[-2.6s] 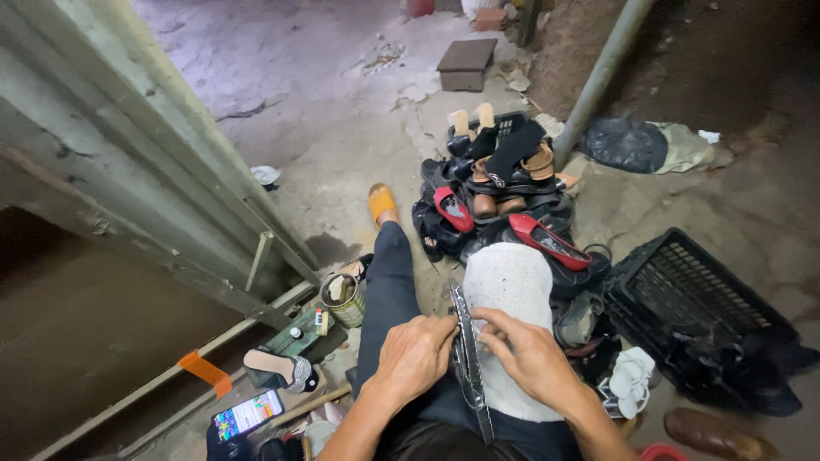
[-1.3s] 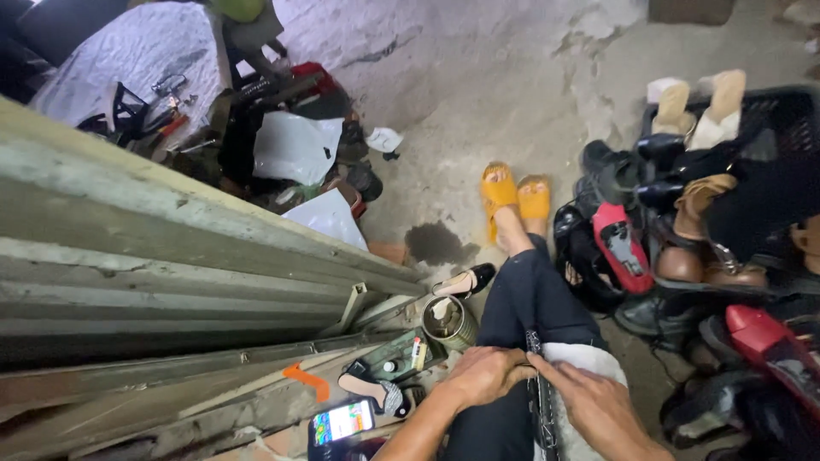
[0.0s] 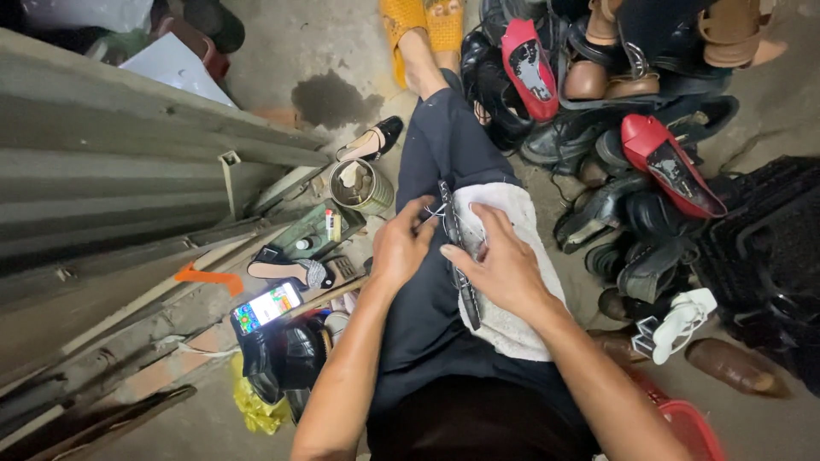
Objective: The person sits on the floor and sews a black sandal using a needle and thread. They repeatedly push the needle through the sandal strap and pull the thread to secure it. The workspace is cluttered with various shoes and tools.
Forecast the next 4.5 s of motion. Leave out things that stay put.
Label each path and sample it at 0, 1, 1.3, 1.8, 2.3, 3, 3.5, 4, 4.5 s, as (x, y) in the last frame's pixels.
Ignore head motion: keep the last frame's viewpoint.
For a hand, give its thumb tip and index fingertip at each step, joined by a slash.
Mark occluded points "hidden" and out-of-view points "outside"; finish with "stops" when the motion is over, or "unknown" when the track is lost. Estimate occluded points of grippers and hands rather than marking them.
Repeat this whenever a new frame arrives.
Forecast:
black sandal with white stitch pattern: (457, 254) (469, 243) (467, 243) (463, 247) (470, 245) (456, 249) (457, 248) (461, 248) (476, 247)
sewing awl needle: (427, 216) (440, 223) (442, 218) (435, 221) (435, 226) (388, 228) (434, 229) (442, 231) (438, 240)
white thread: (437, 211) (454, 212) (457, 207) (486, 227) (473, 216) (423, 219) (439, 219) (454, 219) (462, 225)
left hand: (433, 223)/(434, 201) (450, 215)/(438, 235) (457, 216)/(454, 214) (444, 226)/(451, 228) (460, 212)/(460, 211) (402, 229)/(400, 216) (440, 223)/(445, 215) (448, 229)/(456, 217) (433, 247)/(444, 228)
right hand: (446, 254)/(472, 209) (476, 217)/(483, 221) (475, 217)/(482, 221) (478, 233)/(487, 232) (489, 230)/(499, 229) (563, 217)/(576, 198) (489, 211)/(487, 220) (458, 249)/(486, 263) (487, 245)/(502, 248)

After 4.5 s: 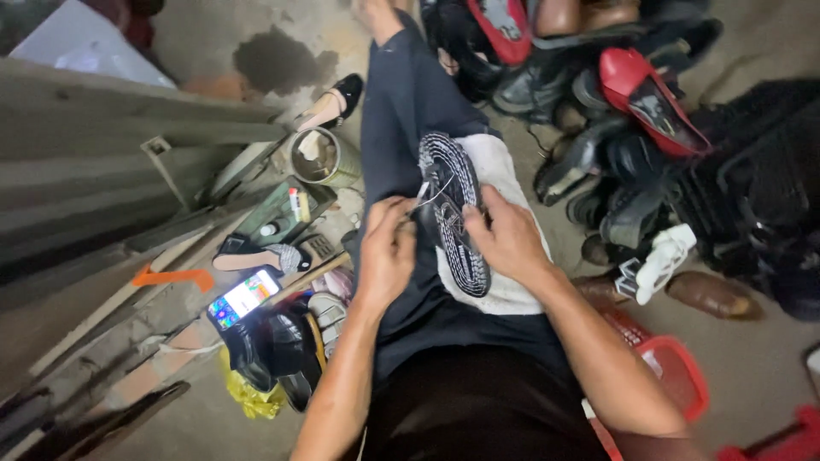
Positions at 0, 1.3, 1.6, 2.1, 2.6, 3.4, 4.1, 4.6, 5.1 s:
black sandal with white stitch pattern: (454, 214) (477, 251) (456, 240) (437, 214) (451, 246) (458, 252) (426, 235) (430, 235) (444, 234)
sewing awl needle: (410, 213) (459, 238) hidden hidden hidden hidden hidden (320, 237) (360, 213)
white thread: (436, 193) (473, 227) hidden hidden hidden hidden hidden (359, 213) (392, 198)
left hand: (406, 221)/(415, 199) (439, 259)/(469, 234) (416, 237)/(441, 218) (409, 213)/(431, 207) (411, 213)/(417, 211) (402, 212)/(400, 217) (402, 202)/(392, 214) (336, 240)/(315, 262) (370, 211)/(366, 235)
right hand: (465, 211)/(481, 212) (498, 260)/(503, 254) (453, 243)/(464, 236) (436, 234)/(446, 214) (441, 225)/(459, 230) (455, 212)/(443, 225) (458, 199)/(428, 172) (437, 194)/(432, 172) (520, 233)/(518, 246)

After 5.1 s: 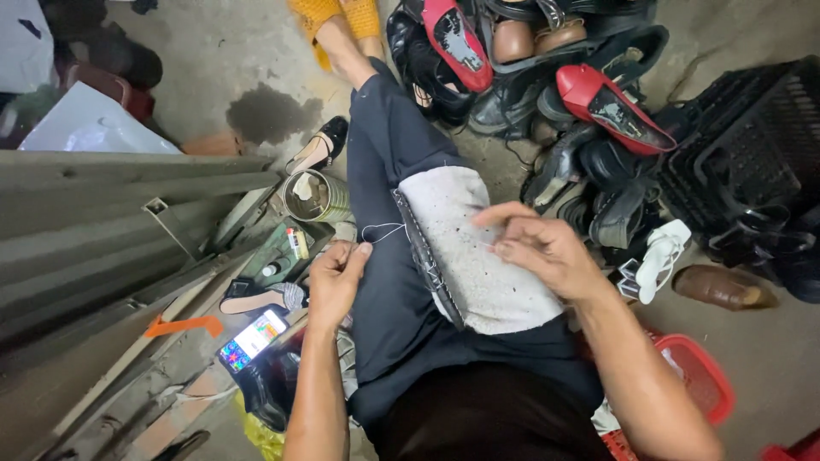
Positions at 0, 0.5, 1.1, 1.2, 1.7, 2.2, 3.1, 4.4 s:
sewing awl needle: (354, 248) (382, 267) (367, 221) (372, 224) (406, 237) (389, 248) (394, 241) (393, 238)
white thread: (382, 230) (399, 243) (399, 223) (402, 226) (412, 233) (408, 232) (410, 226) (451, 218)
left hand: (363, 245)/(361, 269) (388, 266)/(394, 273) (382, 218)/(378, 226) (379, 221)/(372, 210) (412, 241)/(413, 225) (402, 246)/(404, 249) (408, 233)/(410, 238) (399, 239)/(413, 229)
right hand: (497, 249)/(498, 261) (416, 242)/(425, 221) (425, 253)/(444, 246) (429, 253)/(446, 248) (424, 252)/(448, 252) (432, 250)/(447, 247) (448, 229)/(440, 213) (504, 175)/(503, 184)

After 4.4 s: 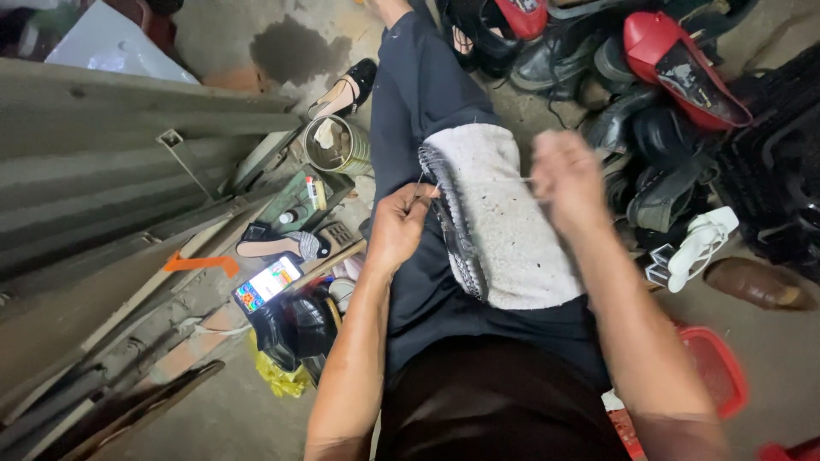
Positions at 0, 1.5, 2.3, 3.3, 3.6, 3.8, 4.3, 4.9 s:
black sandal with white stitch pattern: (454, 223) (474, 246) (472, 246) (462, 238) (458, 241) stops
sewing awl needle: (415, 196) (433, 241) (435, 242) (434, 220) (426, 217) (418, 220) (417, 218) (423, 215)
white thread: (480, 181) (457, 231) (461, 226) (449, 208) (446, 204) (445, 201) (461, 215) (446, 205)
left hand: (421, 198)/(438, 189) (434, 271)/(448, 246) (437, 261)/(452, 235) (429, 227)/(451, 212) (420, 218)/(436, 201) (414, 222)/(427, 209) (414, 225)/(423, 214) (422, 215)/(432, 212)
right hand: (546, 138)/(543, 148) (485, 241)/(498, 250) (484, 241)/(492, 249) (448, 234)/(468, 238) (441, 234)/(455, 220) (462, 209)/(462, 192) (467, 220)/(467, 219) (454, 213)/(445, 206)

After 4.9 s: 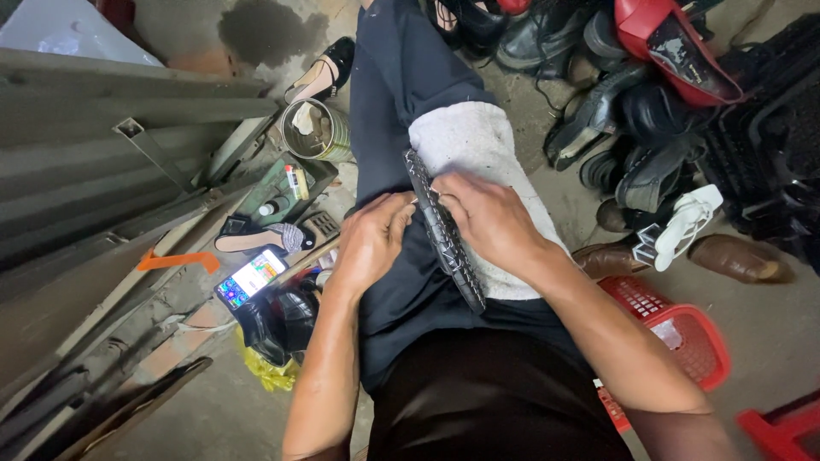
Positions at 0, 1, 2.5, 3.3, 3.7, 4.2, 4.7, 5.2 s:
sewing awl needle: (410, 204) (408, 204) (404, 213) (420, 213) (416, 206) (395, 214) (406, 221) (417, 228)
white thread: (434, 192) (438, 188) (411, 199) (430, 200) (432, 191) (476, 178) (428, 204) (434, 212)
left hand: (409, 204)/(419, 200) (417, 205)/(413, 207) (413, 219)/(414, 202) (422, 215)/(411, 216) (427, 207)/(424, 195) (404, 212)/(405, 210) (415, 219)/(424, 223) (421, 228)/(430, 228)
right hand: (443, 200)/(433, 193) (456, 195)/(432, 167) (429, 237)/(439, 175) (454, 209)/(469, 219) (452, 209)/(467, 219) (531, 158)/(532, 176) (472, 201)/(467, 152) (446, 230)/(465, 219)

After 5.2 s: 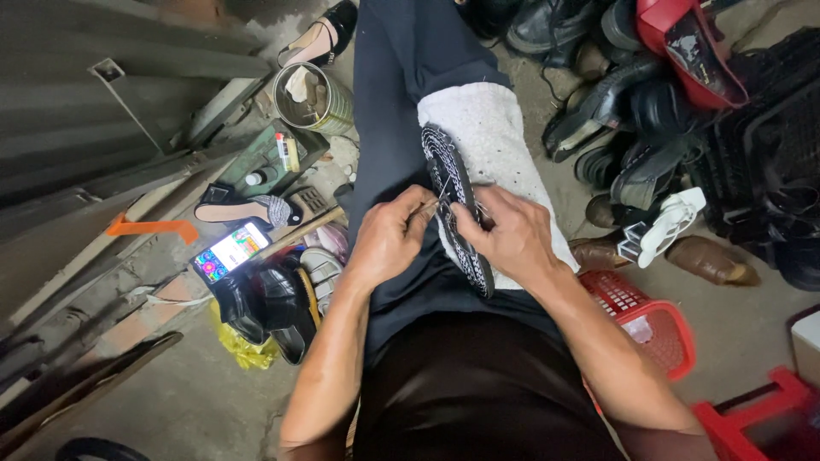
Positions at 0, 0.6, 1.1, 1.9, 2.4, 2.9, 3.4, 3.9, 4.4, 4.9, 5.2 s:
black sandal with white stitch pattern: (457, 210) (462, 206) (462, 225) (593, 334) (582, 346) (568, 329) (553, 315) (489, 267) (486, 250) (487, 247) (483, 244)
sewing awl needle: (423, 207) (410, 217) (423, 241) (514, 347) (505, 337) (496, 325) (458, 324) (386, 243) (393, 237) (381, 247) (373, 243)
white thread: (442, 192) (442, 187) (449, 210) (581, 337) (567, 330) (556, 303) (525, 299) (436, 232) (422, 229) (408, 233) (389, 222)
left hand: (427, 208)/(436, 208) (414, 216)/(420, 213) (421, 244)/(431, 239) (514, 352)/(528, 351) (518, 343)/(527, 335) (493, 339)/(522, 312) (469, 328)/(490, 311) (390, 248)/(396, 236) (391, 244)/(398, 234) (378, 251)/(384, 243) (377, 231)/(369, 210)
right hand: (453, 212)/(471, 202) (472, 195)/(485, 201) (476, 215)/(491, 226) (639, 349)/(640, 368) (619, 345)/(624, 367) (607, 318)/(599, 336) (577, 309)/(572, 285) (498, 260)/(520, 259) (506, 244)/(531, 282) (501, 239)/(524, 258) (493, 233)/(513, 241)

